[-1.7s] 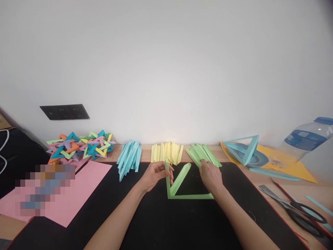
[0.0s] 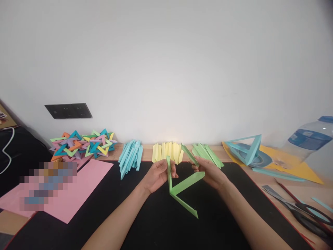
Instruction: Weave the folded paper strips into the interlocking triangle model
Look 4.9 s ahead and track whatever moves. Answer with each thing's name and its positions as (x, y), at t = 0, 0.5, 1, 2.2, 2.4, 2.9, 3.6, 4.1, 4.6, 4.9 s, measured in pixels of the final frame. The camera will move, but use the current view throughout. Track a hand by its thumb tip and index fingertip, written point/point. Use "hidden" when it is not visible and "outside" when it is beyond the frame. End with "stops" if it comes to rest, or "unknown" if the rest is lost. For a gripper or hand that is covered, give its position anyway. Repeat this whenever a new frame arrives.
green paper strip frame: (180, 186) (172, 184) (171, 182) (173, 185) (172, 184) (172, 181) (176, 189) (176, 191) (176, 186) (176, 185)
folded green paper strip: (190, 156) (200, 146) (203, 153) (193, 171) (190, 172) (191, 173) (194, 178) stops
left hand: (169, 162)/(175, 165) (165, 160)/(170, 161) (167, 162)/(172, 162) (177, 169)/(176, 170) (176, 167)/(176, 169) (176, 167)/(178, 170) (181, 171)/(182, 175) (180, 169)/(182, 174) (183, 170)/(181, 175) (183, 171)/(180, 176)
right hand: (195, 157)/(191, 160) (203, 154)/(202, 149) (205, 157)/(199, 147) (190, 165)/(185, 164) (187, 166)/(182, 163) (187, 167)/(182, 163) (186, 170)/(182, 169) (186, 170)/(183, 170) (185, 169)/(184, 168) (185, 169)/(184, 167)

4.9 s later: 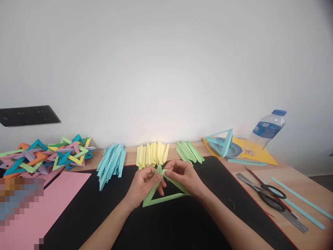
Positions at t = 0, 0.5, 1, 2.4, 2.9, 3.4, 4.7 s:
folded green paper strip: (176, 183) (177, 184) (178, 185) (179, 189) (179, 190) (176, 186) hidden
right hand: (166, 173)/(166, 171) (166, 173)/(167, 172) (165, 172)/(166, 173) (165, 174)/(163, 175) (165, 175)/(165, 176) stops

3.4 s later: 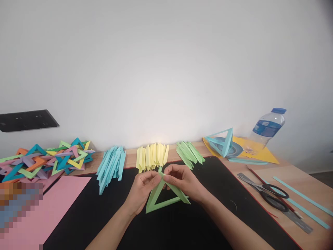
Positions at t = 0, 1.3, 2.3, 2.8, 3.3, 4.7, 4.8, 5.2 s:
green paper strip frame: (160, 193) (161, 189) (165, 194) (166, 188) (166, 193) (165, 197) (165, 197) (163, 194)
folded green paper strip: (176, 189) hidden (167, 198) (162, 199) (163, 203) (161, 209) (161, 209) (158, 207)
folded green paper strip: hidden hidden hidden hidden (185, 158) (175, 174) (174, 170) (193, 161)
left hand: (164, 176)/(166, 181) (162, 183)/(167, 184) (161, 177)/(159, 170) (158, 172)/(155, 167) (157, 171)/(156, 167) (159, 174)/(160, 170) stops
right hand: (163, 176)/(166, 179) (163, 176)/(165, 181) (160, 181)/(164, 179) (175, 157)/(175, 161) (188, 160)/(189, 163) (172, 171)/(175, 172) (173, 168)/(177, 169) (185, 148)/(182, 152)

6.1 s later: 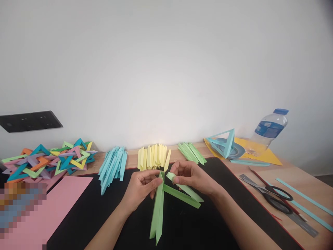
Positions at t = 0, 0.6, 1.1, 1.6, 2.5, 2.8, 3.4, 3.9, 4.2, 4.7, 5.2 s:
folded green paper strip: (160, 210) (161, 211) (161, 211) (160, 210) (161, 208) (160, 206) (158, 200) (160, 199) (157, 199) hidden hidden
folded green paper strip: (186, 188) (185, 190) (189, 196) (188, 197) (188, 203) (185, 201) (182, 198) (175, 197) (173, 196) (167, 190) (161, 200)
left hand: (163, 179)/(163, 173) (166, 183)/(167, 175) (168, 185)/(168, 176) (166, 180)/(167, 174) (166, 181)/(168, 175) (166, 182)/(168, 176) (163, 179)/(164, 174) (161, 178)/(168, 179) (161, 178)/(164, 180) (158, 174)/(159, 182) (160, 176)/(164, 171)
right hand: (173, 181)/(173, 177) (170, 184)/(170, 180) (169, 186)/(164, 176) (166, 183)/(160, 178) (165, 183)/(159, 179) (165, 182)/(159, 179) (165, 177)/(161, 175) (163, 178)/(160, 174) (161, 179)/(161, 177) (168, 180)/(164, 181) (166, 179)/(166, 179)

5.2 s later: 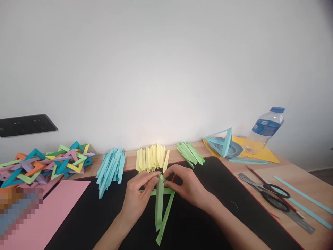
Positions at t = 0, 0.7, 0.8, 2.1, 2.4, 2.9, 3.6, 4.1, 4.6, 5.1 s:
folded green paper strip: (159, 203) (153, 208) (152, 208) (150, 209) (150, 206) (151, 207) (153, 210) (156, 210) stops
left hand: (158, 179)/(162, 173) (163, 185)/(160, 169) (162, 184)/(160, 169) (160, 180)/(161, 171) (161, 181)/(162, 172) stops
right hand: (164, 182)/(164, 181) (165, 179)/(159, 176) (165, 178)/(159, 175) (166, 180)/(161, 182) (164, 181)/(161, 177) (162, 184)/(163, 182) stops

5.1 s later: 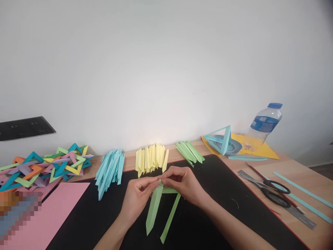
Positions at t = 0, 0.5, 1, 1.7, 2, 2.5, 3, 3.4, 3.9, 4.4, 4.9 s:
green paper strip frame: (164, 199) (163, 198) (164, 201) (162, 203) (162, 203) (161, 203) (162, 202) (164, 206) (163, 180) (170, 177) (186, 218)
left hand: (161, 182)/(163, 177) (162, 181)/(161, 181) (161, 181)/(162, 178) (161, 182)/(163, 176) (162, 182)/(160, 176) (160, 182)/(158, 172) (159, 183)/(162, 187) (159, 186)/(164, 190) (132, 162)/(133, 156) (145, 168)/(142, 158) (169, 214)/(178, 192)
right hand: (160, 182)/(160, 181) (162, 179)/(158, 182) (163, 180)/(160, 183) (161, 181)/(157, 181) (162, 181)/(158, 182) (161, 180)/(161, 182) (161, 178)/(160, 182) (161, 180)/(161, 185) (181, 152)/(178, 155) (176, 155)/(175, 156) (164, 185)/(166, 187)

